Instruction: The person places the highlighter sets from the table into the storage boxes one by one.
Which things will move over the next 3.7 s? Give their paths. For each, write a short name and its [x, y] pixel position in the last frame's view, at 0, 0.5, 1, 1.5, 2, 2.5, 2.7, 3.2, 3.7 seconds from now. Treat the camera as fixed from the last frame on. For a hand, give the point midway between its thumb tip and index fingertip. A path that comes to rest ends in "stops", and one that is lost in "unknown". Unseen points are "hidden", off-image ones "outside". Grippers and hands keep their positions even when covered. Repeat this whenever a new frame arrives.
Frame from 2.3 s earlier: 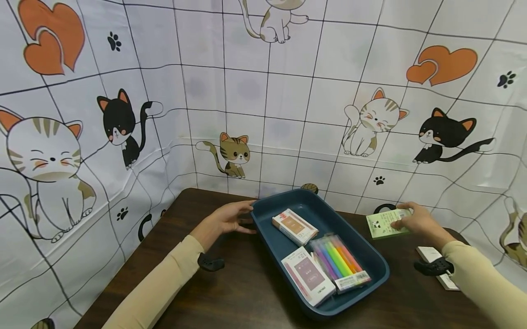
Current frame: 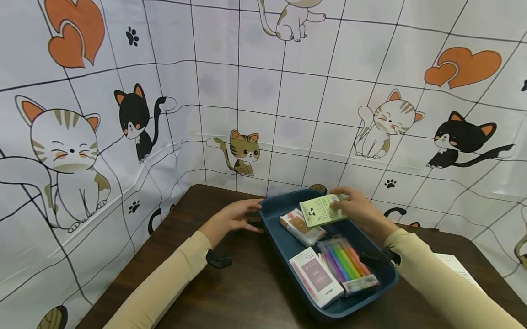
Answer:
light green highlighter box: [322, 210] [306, 215] [296, 217] [292, 216] [286, 220] stops
right hand: [326, 198] [310, 201] [302, 203] [297, 203] [298, 202] [298, 202] [301, 204] [324, 208] [357, 211]

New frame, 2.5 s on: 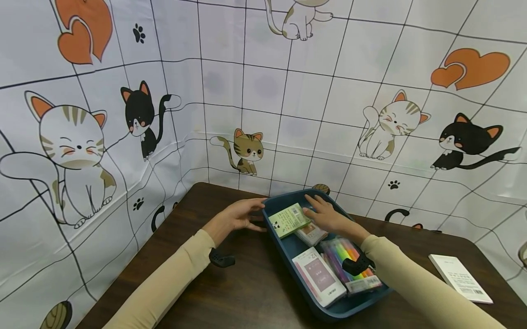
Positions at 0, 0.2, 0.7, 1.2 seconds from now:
right hand: [301, 202] [304, 204] [328, 208] [360, 211]

